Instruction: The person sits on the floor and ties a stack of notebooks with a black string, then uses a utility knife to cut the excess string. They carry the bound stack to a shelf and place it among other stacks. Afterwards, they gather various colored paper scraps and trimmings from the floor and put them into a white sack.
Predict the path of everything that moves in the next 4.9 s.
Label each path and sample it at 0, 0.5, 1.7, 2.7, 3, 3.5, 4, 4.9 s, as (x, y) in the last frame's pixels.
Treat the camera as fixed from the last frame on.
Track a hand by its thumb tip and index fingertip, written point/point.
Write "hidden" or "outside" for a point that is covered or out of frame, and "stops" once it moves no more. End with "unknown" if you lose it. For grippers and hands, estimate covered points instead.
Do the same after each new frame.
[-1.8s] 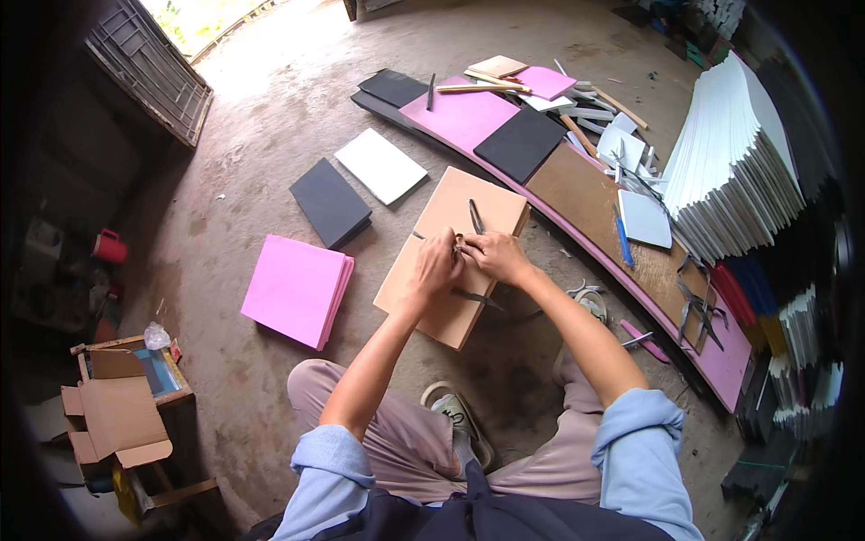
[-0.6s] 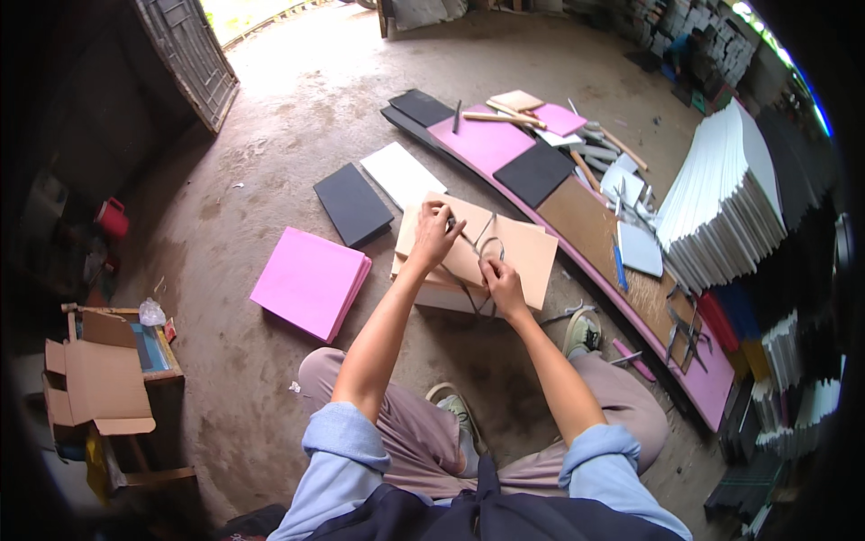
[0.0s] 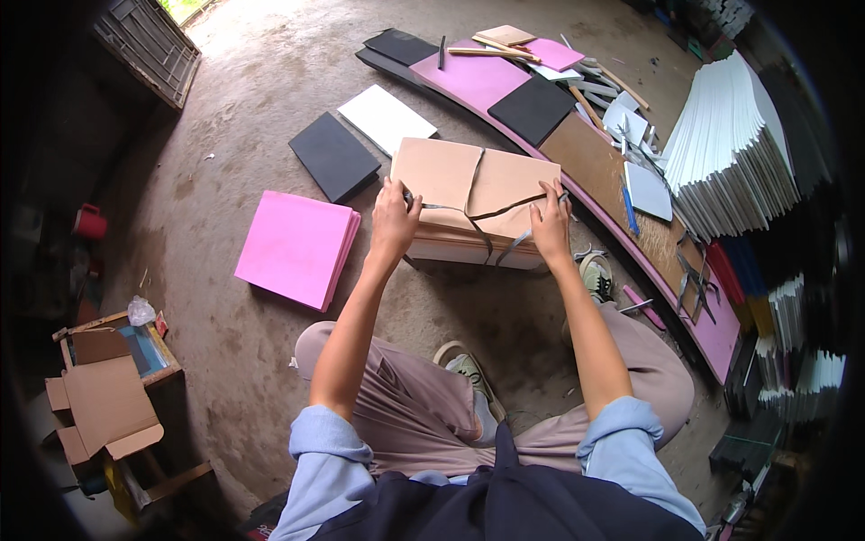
black string: (469, 215) (477, 207) (472, 195) (475, 194) (485, 184) (489, 189) (485, 198) (485, 185)
left hand: (420, 199)/(403, 188) (435, 173)/(416, 163) (463, 149)/(444, 147) (461, 169)/(452, 163) (480, 171)/(471, 161) (462, 161)/(441, 174) (429, 185)/(422, 187) (394, 148)/(379, 141)
right hand: (534, 206)/(544, 184) (565, 196)/(568, 193) (570, 194)/(577, 190) (534, 190)/(540, 179) (497, 194)/(499, 189) (502, 193)/(510, 200) (507, 204)/(515, 211) (492, 187)/(493, 187)

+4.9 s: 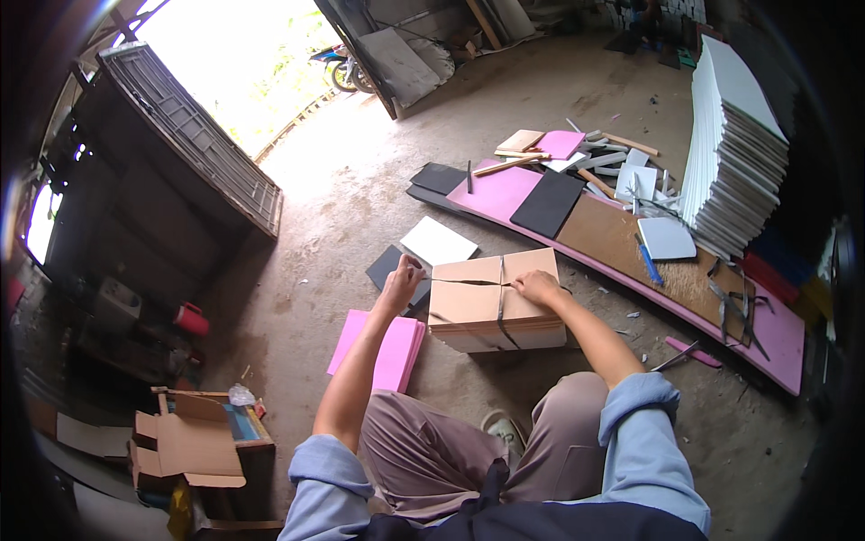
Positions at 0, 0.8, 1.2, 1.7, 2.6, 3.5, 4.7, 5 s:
black string: (501, 285) (506, 293) (506, 288) (505, 293) (499, 289) (511, 286) (512, 300) (525, 307)
left hand: (424, 272)/(414, 269) (491, 288)/(485, 274) (492, 280)/(483, 287) (485, 288)/(481, 291) (465, 285)/(459, 290) (431, 295)/(427, 304) (427, 325)/(426, 338) (444, 350)/(446, 349)
right hand: (511, 286)/(516, 286) (517, 295)/(529, 298) (516, 287)/(527, 291) (521, 294)/(533, 298) (547, 285)/(555, 289) (562, 282)/(568, 283) (584, 306)/(584, 309) (589, 338)/(586, 336)

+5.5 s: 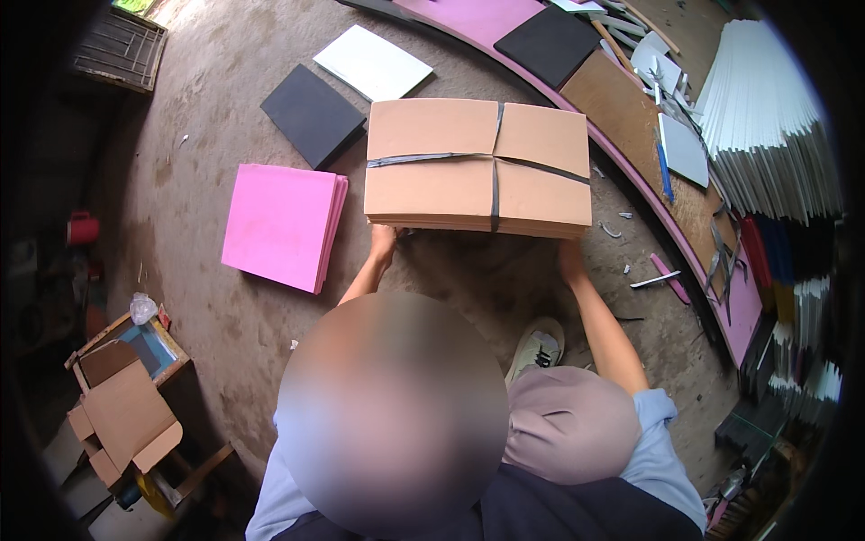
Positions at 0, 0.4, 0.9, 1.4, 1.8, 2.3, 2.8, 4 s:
stack of peach and white notebooks: (478, 168) (477, 168) (479, 172) (481, 167) (484, 162) (504, 184) (511, 178) (511, 178)
black string: (493, 157) (486, 157) (493, 181) (495, 171) (506, 151) (535, 186) (541, 166) (536, 162)
left hand: (391, 210)/(397, 206) (390, 210)/(399, 215) (367, 195)/(374, 211) (406, 245)/(398, 242) (383, 173)/(377, 185) (408, 122)/(396, 129) (466, 131)/(454, 142) (518, 151)/(502, 156)
right hand: (561, 224)/(555, 211) (563, 226)/(551, 214) (576, 177)/(574, 190) (569, 238)/(575, 218) (577, 191)/(584, 195) (602, 169)/(606, 174) (546, 144)/(544, 147) (537, 158)/(536, 165)

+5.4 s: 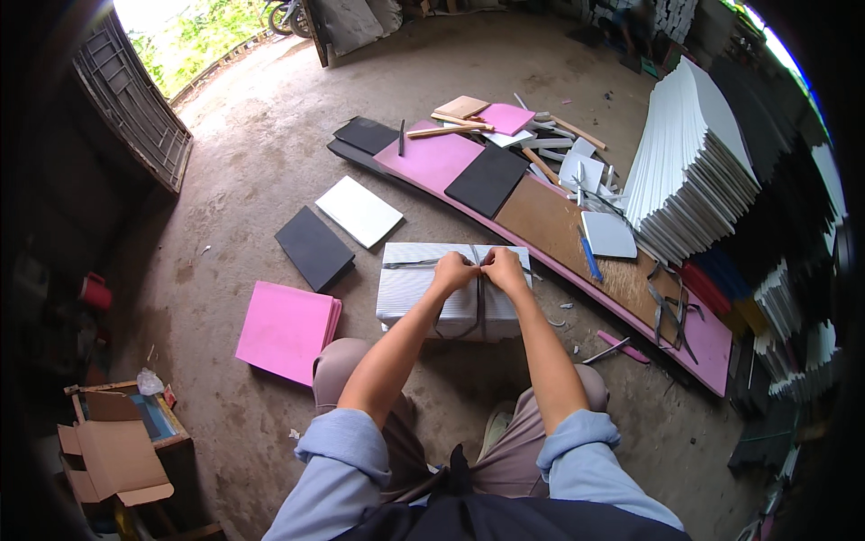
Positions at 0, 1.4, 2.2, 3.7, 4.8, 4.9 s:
left hand: (480, 271)/(469, 271) (466, 221)/(460, 244) (484, 257)/(486, 256) (502, 275)/(455, 252) (448, 213)/(434, 221) (429, 186)/(419, 204)
right hand: (481, 270)/(485, 265) (500, 236)/(494, 248) (509, 253)/(505, 263) (525, 243)/(530, 245) (485, 233)/(477, 244) (476, 235)/(467, 244)

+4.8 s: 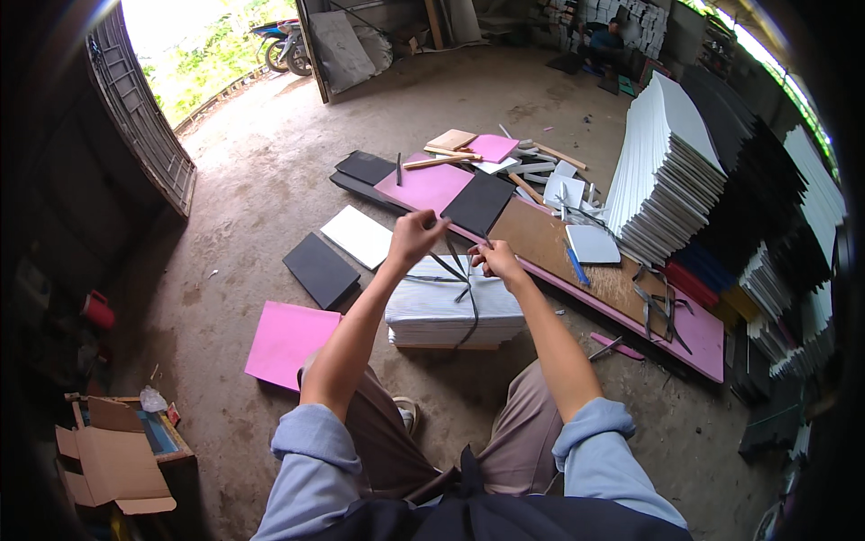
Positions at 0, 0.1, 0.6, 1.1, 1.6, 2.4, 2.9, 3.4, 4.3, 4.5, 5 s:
left hand: (448, 224)/(436, 232) (432, 200)/(423, 216) (415, 242)/(401, 220) (471, 254)/(468, 249) (481, 253)/(477, 252) (474, 245)/(468, 240) (472, 243)/(477, 246) (471, 243)/(470, 245) (428, 270)/(435, 275) (440, 249)/(449, 267) (471, 268)/(468, 276)
right hand: (479, 244)/(473, 254) (472, 246)/(464, 254) (464, 248)/(467, 254) (484, 244)/(484, 250) (487, 263)/(483, 254) (480, 252)/(479, 251) (501, 261)/(493, 249) (488, 246)/(492, 247) (484, 234)/(486, 244) (469, 269)/(482, 267) (472, 286)/(484, 284)

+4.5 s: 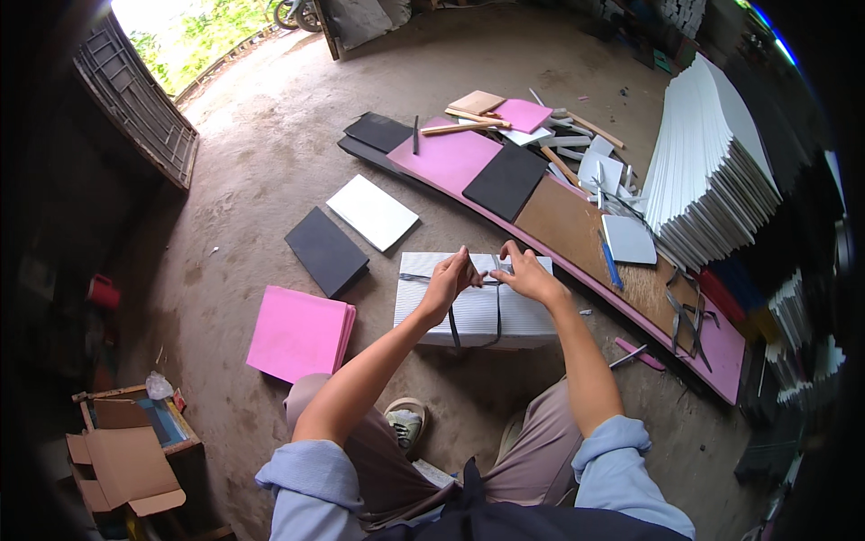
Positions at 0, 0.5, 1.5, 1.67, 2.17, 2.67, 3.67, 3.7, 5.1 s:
left hand: (462, 249)/(472, 271) (499, 274)/(494, 280) (492, 273)/(487, 300) (498, 275)/(486, 279) (500, 293)/(491, 296) (474, 275)/(477, 274) (498, 286)/(486, 286) (498, 279)/(489, 281) (487, 271)/(477, 273)
right hand: (495, 270)/(509, 265) (496, 288)/(510, 284) (505, 268)/(524, 261) (501, 263)/(519, 262) (506, 269)/(521, 267) (509, 266)/(519, 261) (532, 274)/(537, 286) (526, 275)/(531, 286) (497, 272)/(497, 267)

